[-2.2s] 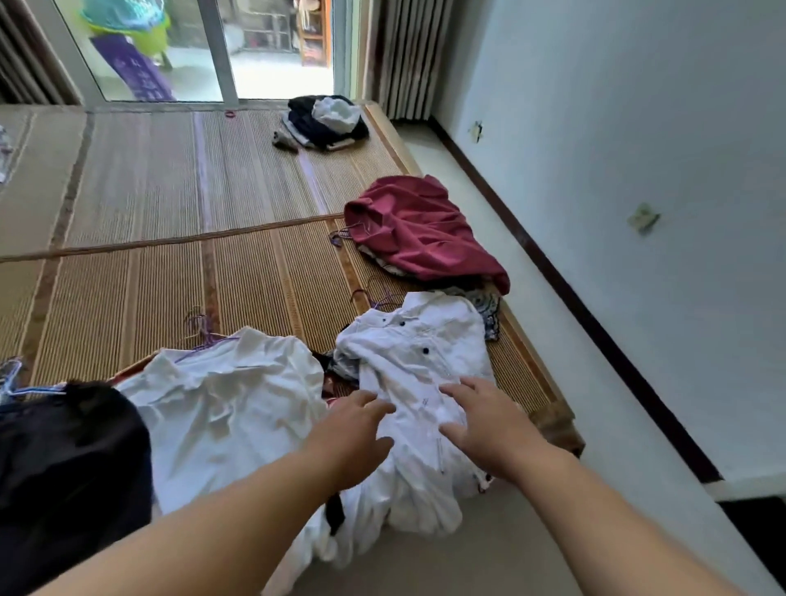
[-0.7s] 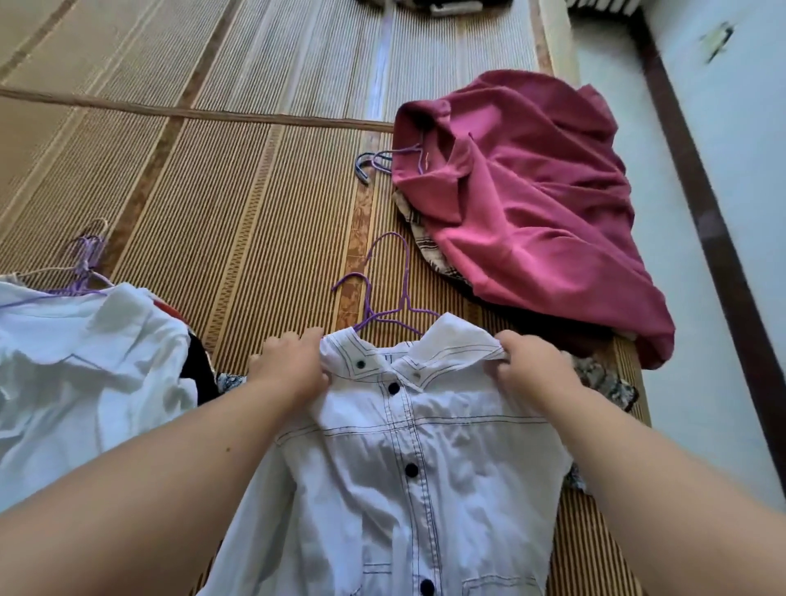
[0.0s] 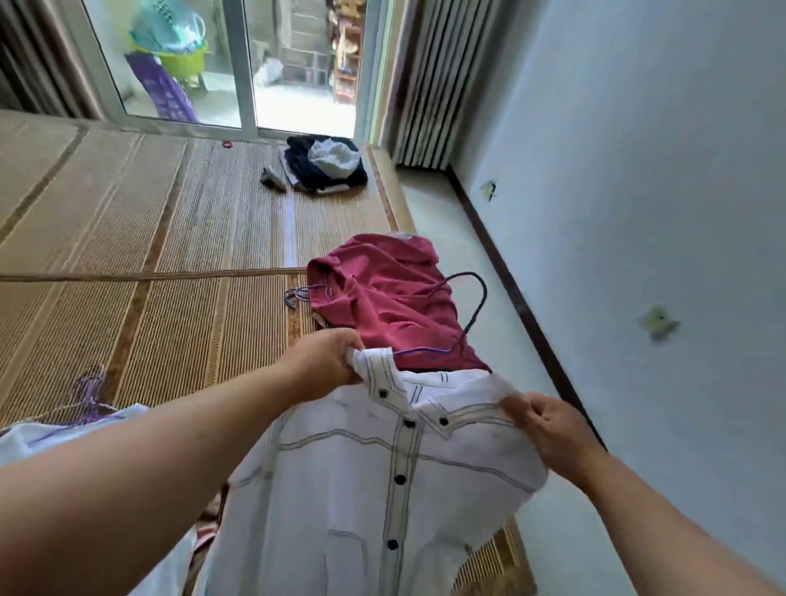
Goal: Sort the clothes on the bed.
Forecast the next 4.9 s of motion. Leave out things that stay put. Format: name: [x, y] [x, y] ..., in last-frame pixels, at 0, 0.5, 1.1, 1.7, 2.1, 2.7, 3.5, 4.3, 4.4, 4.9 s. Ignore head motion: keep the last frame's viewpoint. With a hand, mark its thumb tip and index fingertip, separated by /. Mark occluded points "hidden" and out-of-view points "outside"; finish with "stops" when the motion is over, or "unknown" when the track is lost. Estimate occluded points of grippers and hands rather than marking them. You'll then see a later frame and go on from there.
white shirt with black buttons on a hanger: [395, 485] [655, 495] outside [770, 365] [668, 280] [574, 205] [439, 240] [387, 277] [390, 266] [389, 276]
left hand: [370, 381]/[363, 365] [660, 310]/[659, 310] outside [732, 278]/[717, 294] [643, 229]/[639, 245] [564, 182]/[563, 199] [410, 249]/[424, 247] [366, 277]/[352, 284] [370, 268]/[353, 276] [420, 257]/[400, 268]
right hand: [503, 392]/[509, 425] outside outside outside [725, 177]/[716, 192] [574, 123]/[575, 132] [401, 189]/[413, 186] [358, 239]/[338, 238] [363, 235]/[339, 234] [402, 233]/[376, 236]

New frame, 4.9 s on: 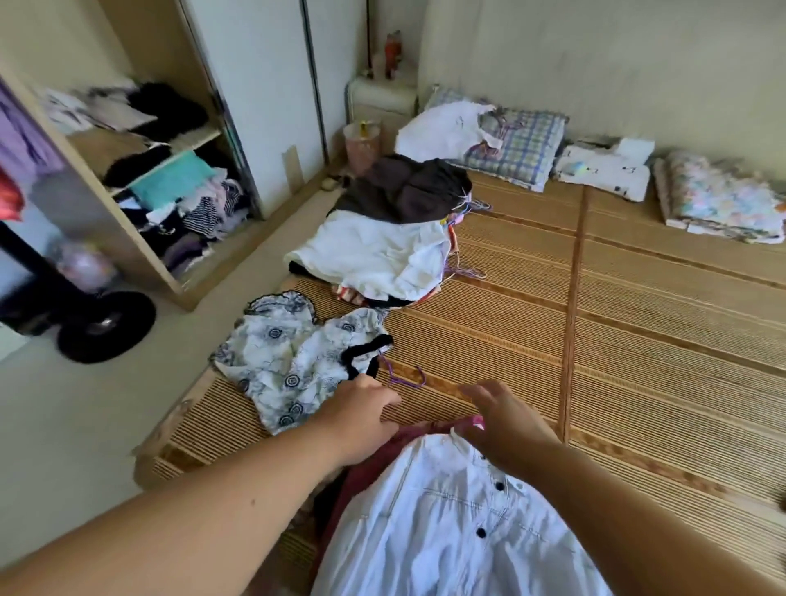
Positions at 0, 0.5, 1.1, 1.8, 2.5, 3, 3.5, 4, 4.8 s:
floral blouse with black neckline on a hanger: [301, 362] [301, 362] [301, 362] [292, 370] [175, 217] outside [56, 121] [165, 75] [258, 80]
left hand: [398, 418]/[398, 391] [280, 345]/[297, 328] [304, 380]/[322, 357] [309, 351]/[323, 325] [138, 136]/[140, 105] outside [44, 7]/[43, 16] outside [314, 15]/[308, 19]
right hand: [450, 419]/[454, 376] [316, 371]/[334, 345] [358, 389]/[374, 383] [345, 350]/[337, 348] [171, 105]/[158, 97] [2, 28]/outside [98, 55]/[112, 41] [191, 13]/[206, 25] [299, 72]/[299, 84]

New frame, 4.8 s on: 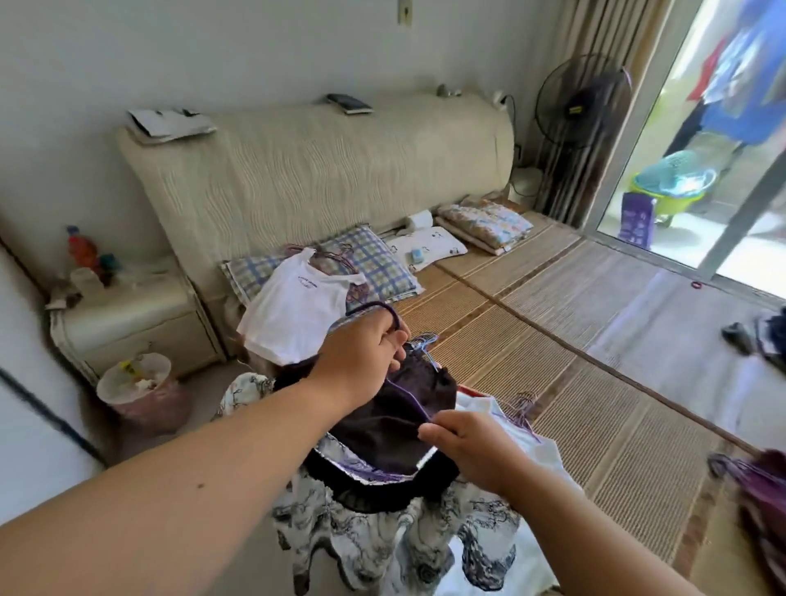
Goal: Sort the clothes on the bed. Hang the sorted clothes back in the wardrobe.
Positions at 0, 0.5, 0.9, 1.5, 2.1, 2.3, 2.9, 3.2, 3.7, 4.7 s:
floral blouse with black neckline on a hanger: [387, 528] [484, 486] [495, 458] [502, 456] [475, 443] [475, 445] [482, 503] [452, 589] [287, 576] outside
bunch of tops on hangers with a white blouse in front: [522, 461] [522, 461] [522, 461] [494, 459] [506, 440] [517, 437] [556, 447] [498, 441] [247, 411] outside
left hand: [400, 325]/[407, 340] [495, 371]/[495, 383] [506, 378]/[508, 384] [504, 389]/[505, 395] [510, 387]/[514, 390] [512, 384]/[517, 386] [520, 345]/[521, 332] [460, 269]/[466, 257] [212, 65]/[201, 79] unknown
right hand: [419, 426]/[429, 442] [535, 423]/[542, 403] [543, 427]/[550, 417] [522, 440]/[532, 432] [512, 416]/[517, 424] [524, 411]/[533, 420] [524, 382]/[557, 397] [473, 341]/[518, 361] [229, 268]/[284, 291] unknown

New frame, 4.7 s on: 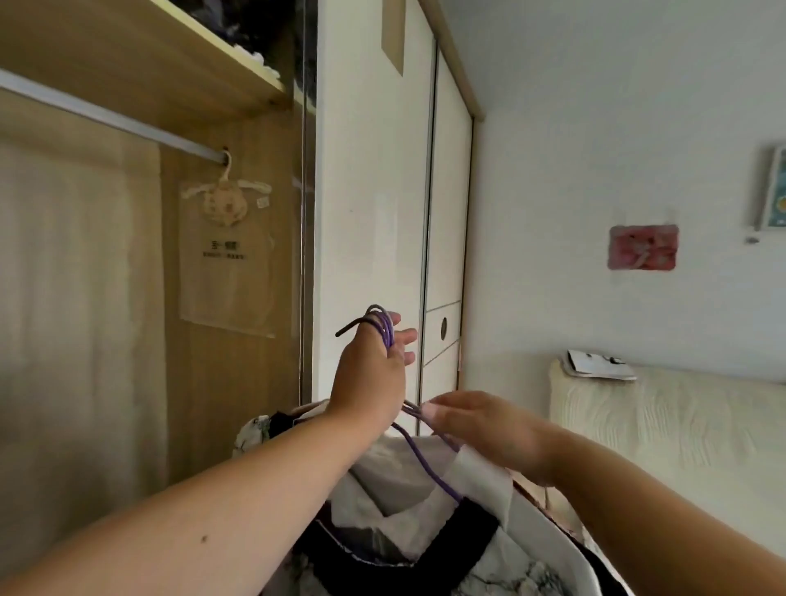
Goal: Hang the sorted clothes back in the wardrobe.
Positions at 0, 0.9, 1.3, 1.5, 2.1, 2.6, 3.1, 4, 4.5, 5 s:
floral blouse with black neckline on a hanger: [454, 578] [305, 423] [233, 321] [202, 281] [211, 235] [219, 244] [208, 253] [180, 284] hidden hidden
bunch of tops on hangers with a white blouse in front: [424, 498] [264, 360] [231, 286] [207, 247] [187, 204] [182, 222] [175, 222] [209, 226] hidden hidden
left hand: [392, 338]/[409, 322] [278, 231]/[288, 218] [239, 191]/[245, 187] [224, 164]/[228, 162] [201, 136]/[191, 128] [197, 164]/[192, 133] [189, 164]/[190, 135] [298, 285]/[302, 237] [577, 504]/[575, 448] outside
right hand: [411, 412]/[410, 420] [329, 326]/[291, 284] [274, 262]/[248, 240] [253, 225]/[226, 204] [218, 184]/[210, 183] [208, 206]/[211, 203] [193, 201]/[210, 191] [299, 289]/[299, 238] [569, 502]/[577, 450] outside

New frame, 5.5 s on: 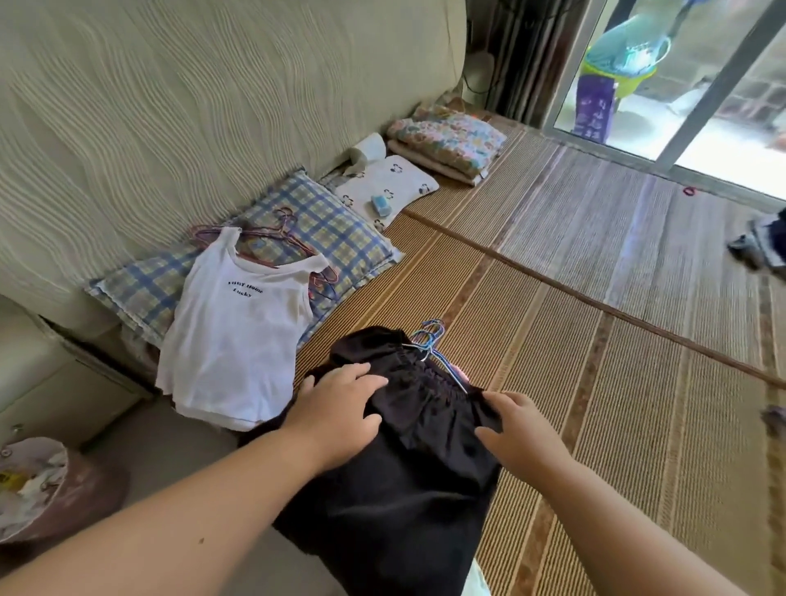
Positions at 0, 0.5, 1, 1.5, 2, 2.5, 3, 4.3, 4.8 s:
black shorts on a white hanger: [399, 479] [399, 479] [399, 479] [434, 389] [433, 380] [405, 388] [389, 387] hidden hidden
bunch of small dresses on hangers, one with a yellow collar: hidden hidden hidden [418, 332] [499, 442] [469, 422] [457, 423] [502, 458] [611, 265]
left hand: [379, 409]/[387, 368] [420, 371]/[421, 351] [421, 380]/[420, 362] [424, 367]/[420, 343] [428, 334]/[417, 327] [394, 339]/[396, 340] [397, 304]/[405, 310] [408, 231]/[417, 229] [570, 4]/outside
right hand: [473, 424]/[481, 387] [455, 378]/[459, 353] [442, 372]/[455, 371] [441, 372]/[442, 372] [431, 381]/[429, 372] [414, 366]/[414, 378] [400, 352]/[408, 368] [409, 304]/[432, 332] [551, 107]/[571, 145]

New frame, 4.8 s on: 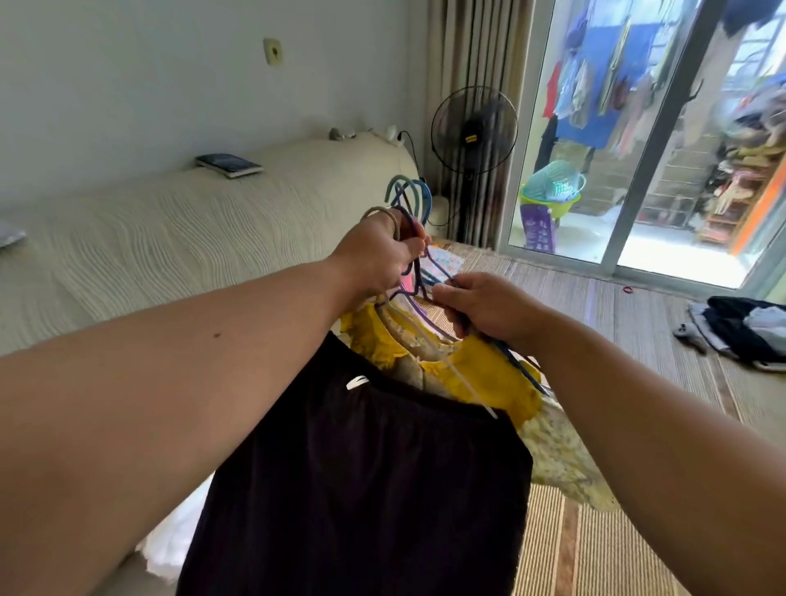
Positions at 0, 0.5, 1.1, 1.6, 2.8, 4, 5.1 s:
black shorts on a white hanger: [362, 492] [377, 412] [411, 402] [403, 402] [378, 409] [376, 417] [311, 473]
bunch of small dresses on hangers, one with a yellow collar: [485, 387] [473, 368] [469, 366] [448, 369] [440, 376] [433, 382] [442, 344]
left hand: [421, 238]/[429, 237] [376, 252]/[386, 256] [406, 269]/[418, 266] [404, 262]/[398, 267] [381, 258]/[379, 261] [373, 265]/[381, 265] [314, 290]/[326, 283]
right hand: [428, 286]/[444, 309] [479, 262]/[484, 281] [437, 295]/[438, 312] [407, 306]/[422, 315] [413, 305]/[410, 320] [397, 336]/[389, 327] [427, 268]/[428, 258]

